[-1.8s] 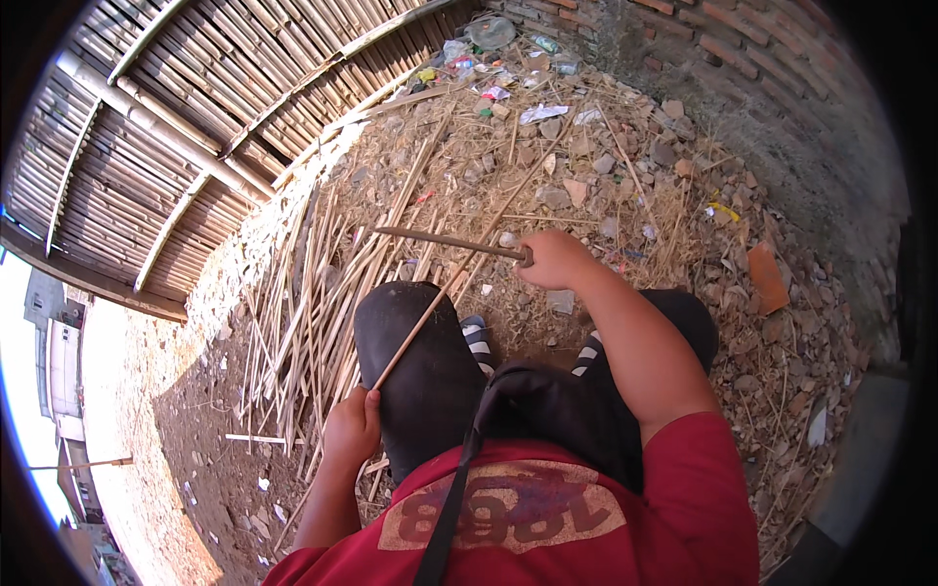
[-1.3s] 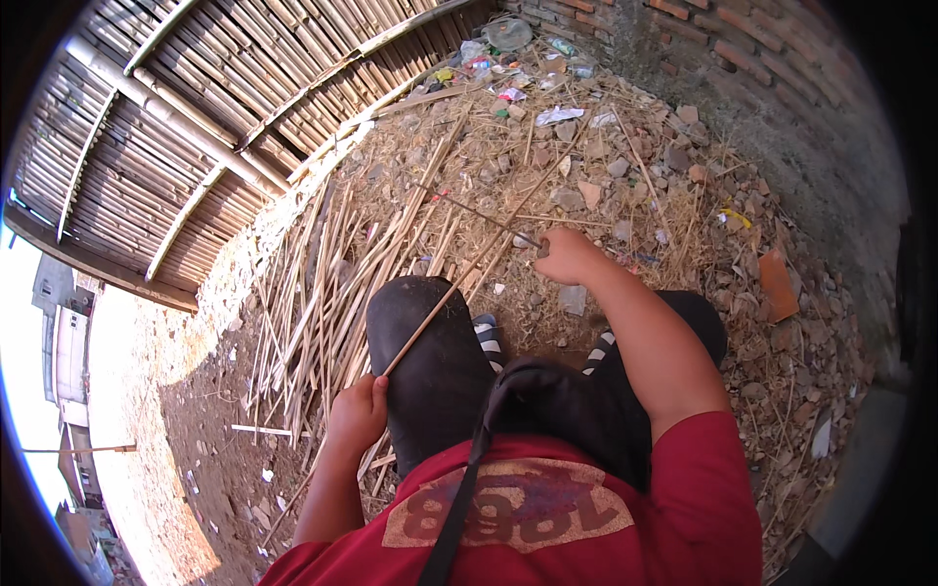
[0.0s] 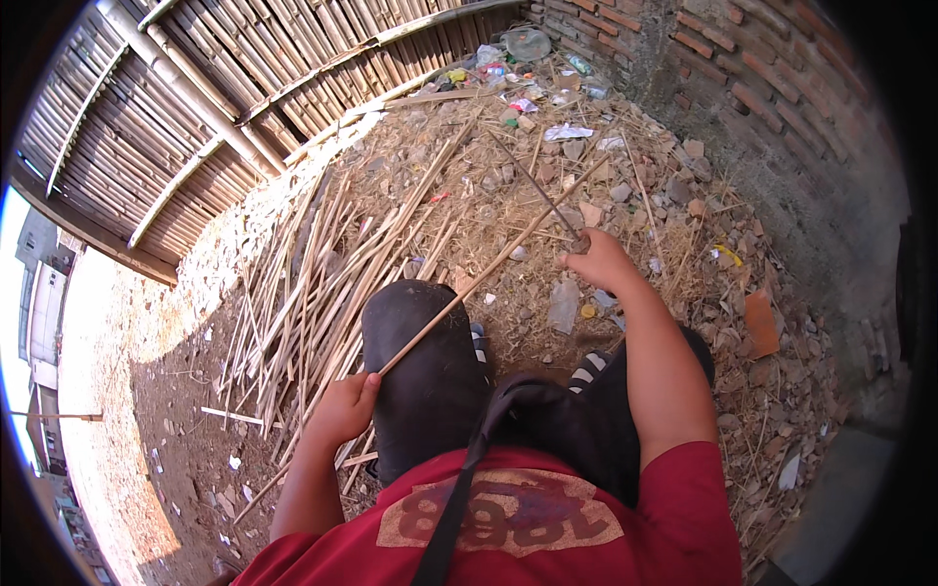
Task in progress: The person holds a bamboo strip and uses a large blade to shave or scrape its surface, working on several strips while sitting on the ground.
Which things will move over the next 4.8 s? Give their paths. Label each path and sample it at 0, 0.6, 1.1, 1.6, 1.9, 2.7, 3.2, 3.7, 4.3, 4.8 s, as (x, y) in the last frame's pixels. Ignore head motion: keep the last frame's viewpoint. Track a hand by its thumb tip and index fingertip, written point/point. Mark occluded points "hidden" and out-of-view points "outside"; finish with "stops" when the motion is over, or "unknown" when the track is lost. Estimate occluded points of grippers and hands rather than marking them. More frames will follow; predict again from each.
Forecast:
machete with wooden handle: (542, 195) (483, 243) (479, 264) (504, 235) (468, 277) (491, 251) (497, 237) (451, 286) (491, 232) (508, 210)
right hand: (569, 256)/(580, 245) (550, 276)/(559, 264) (547, 290)/(560, 274) (556, 282)/(557, 268) (544, 301)/(538, 281) (554, 288)/(553, 276) (552, 287)/(550, 274) (530, 300)/(527, 281) (551, 280)/(549, 261) (561, 266)/(568, 255)

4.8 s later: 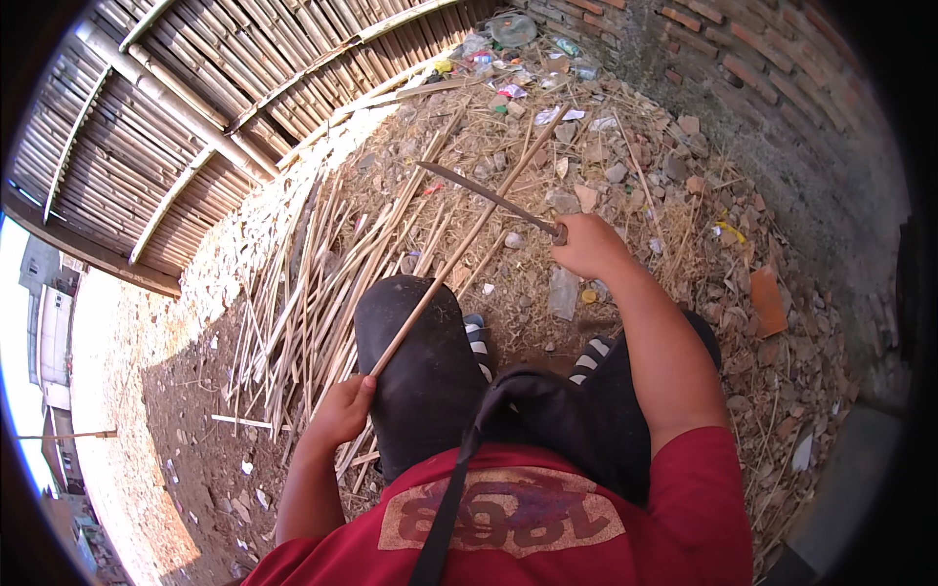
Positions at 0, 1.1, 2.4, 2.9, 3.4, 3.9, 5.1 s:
machete with wooden handle: (495, 199) (572, 144) (594, 143) (540, 138) (493, 190) (489, 212) (522, 206)
long thin bamboo strip: (431, 292) (446, 322) (458, 322) (453, 324) (441, 312) (435, 302) (430, 310)
left hand: (371, 377)/(368, 397) (360, 418)/(359, 445) (377, 423)/(366, 426) (375, 415)/(365, 407) (371, 405)/(357, 399) (375, 393)/(362, 408) (364, 388)/(358, 407)
right hand: (554, 253)/(561, 242) (553, 216)/(552, 219) (565, 202)/(558, 202) (555, 220)/(556, 210) (547, 242)/(558, 209) (543, 263)/(553, 252) (548, 262)/(555, 250)

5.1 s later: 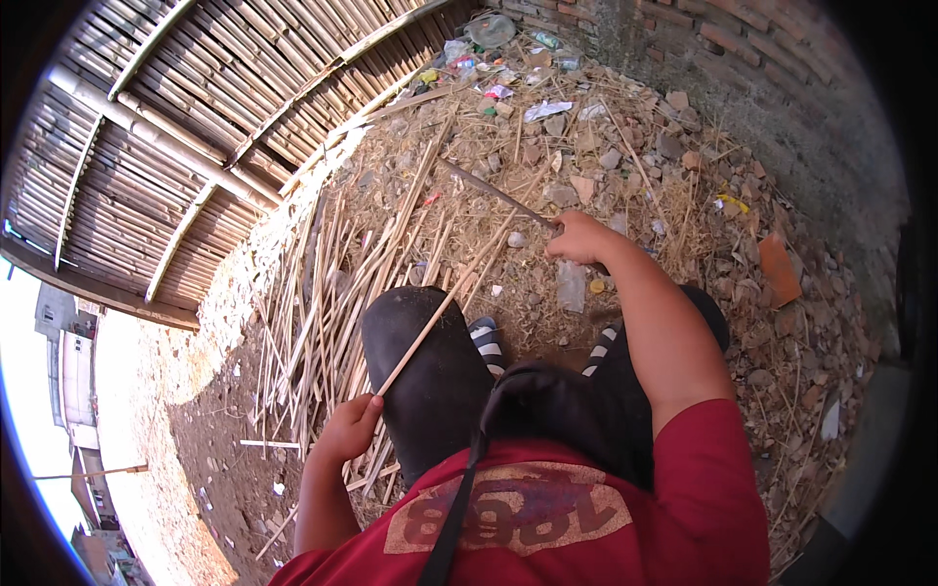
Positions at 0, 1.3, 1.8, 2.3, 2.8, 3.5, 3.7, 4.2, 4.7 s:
machete with wooden handle: (513, 204) (493, 223) (471, 232) (445, 272) (478, 237) (465, 237) (468, 236) (439, 282) (464, 236)
left hand: (378, 398)/(375, 417) (385, 393)/(379, 410) (389, 394)/(381, 408) (393, 395)/(380, 409) (393, 392)/(379, 409) (389, 390)/(378, 405) stops
right hand: (545, 256)/(553, 243) (535, 279)/(538, 265) (530, 278)/(530, 260) (525, 292)/(522, 271) (539, 280)/(541, 262) (532, 276)/(533, 257) (534, 264)/(542, 246) (515, 284)/(524, 270) (527, 278)/(530, 268)

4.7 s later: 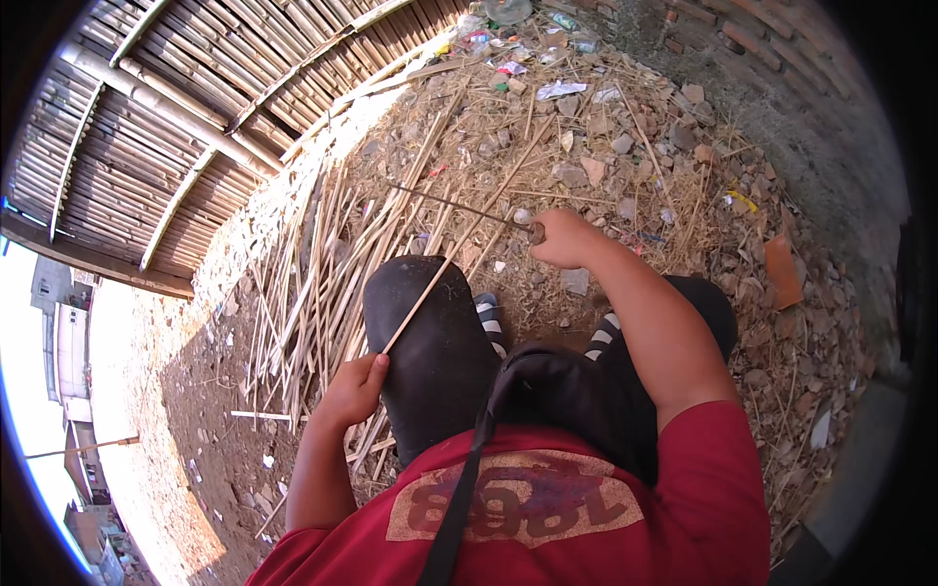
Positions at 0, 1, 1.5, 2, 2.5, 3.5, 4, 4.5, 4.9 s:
machete with wooden handle: (469, 209) (519, 160) (545, 127) (601, 98) (452, 216) (452, 248) (481, 189) (479, 199) (485, 180)
long thin bamboo strip: (437, 275) (436, 284) (452, 287) (467, 289) (444, 278) (443, 290) (446, 271) (442, 276) (438, 274)
left hand: (382, 357)/(378, 377) (387, 365)/(379, 380) (391, 383)/(373, 395) (384, 418)/(378, 427) (384, 388)/(374, 407) (386, 382)/(376, 392) stops
right hand: (532, 255)/(536, 246) (534, 226)/(542, 226) (536, 200)/(530, 198) (571, 155)/(569, 158) (534, 240)/(534, 203) (539, 254)/(538, 242) (541, 250)/(543, 238) (541, 245)/(542, 235) (547, 235)/(550, 225)

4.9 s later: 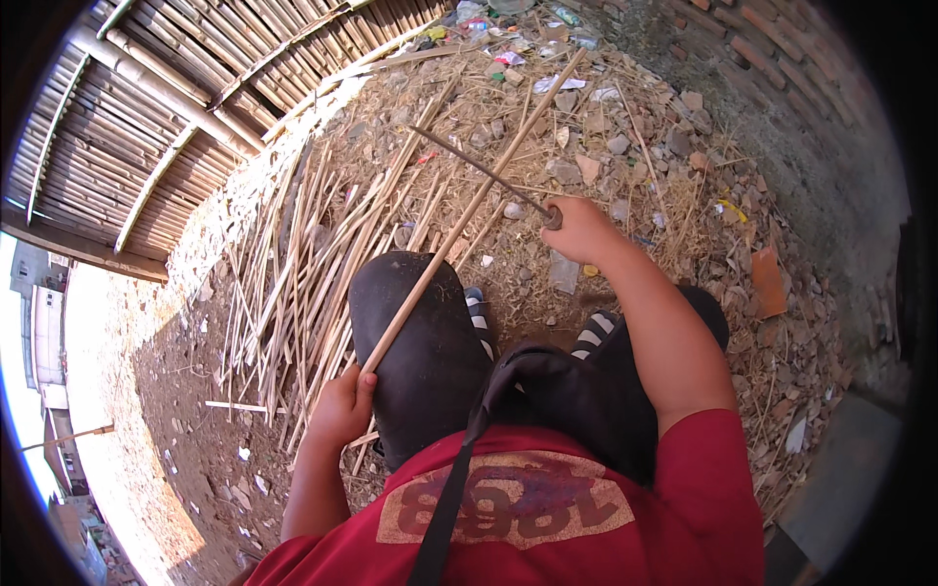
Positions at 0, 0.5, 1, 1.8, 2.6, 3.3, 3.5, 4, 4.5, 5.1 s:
machete with wooden handle: (488, 173) (455, 227) (474, 175) (475, 186) (500, 190) (488, 204) (449, 247) (477, 205) (477, 210) (455, 240)
long thin bamboo strip: (432, 268) (439, 270) (433, 267) (432, 272) (447, 264) (442, 268) (440, 271) (442, 262) (443, 268) (456, 273)
right hand: (549, 235)/(551, 224) (544, 247)/(539, 230) (542, 225)/(545, 212) (531, 249)/(531, 237) (552, 253)/(552, 236) (548, 267)/(546, 248) (535, 270)/(538, 251) (545, 265)/(545, 249) stops

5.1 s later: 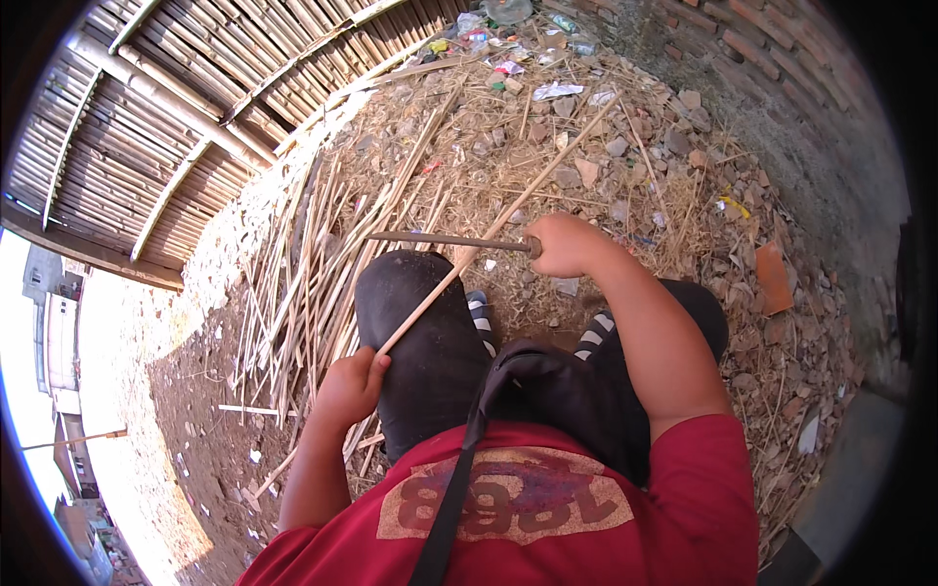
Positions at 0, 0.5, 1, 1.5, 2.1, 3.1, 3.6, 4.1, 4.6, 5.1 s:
machete with wooden handle: (456, 240) (477, 199) (492, 196) (451, 230) (507, 171) (453, 241) (473, 205) (489, 198) (469, 202) (438, 267)
long thin bamboo strip: (456, 271) (448, 267) (442, 268) (446, 267) (447, 267) (437, 277) (444, 278) (445, 273) (433, 256) (452, 251)
right hand: (543, 263)/(542, 245) (533, 262)/(538, 252) (542, 249)/(541, 234) (524, 267)/(524, 250) (550, 237)/(548, 220) (524, 265)/(531, 245) (531, 262)/(532, 241) (543, 252)/(538, 231) (539, 256)/(535, 230) (532, 267)/(519, 247)

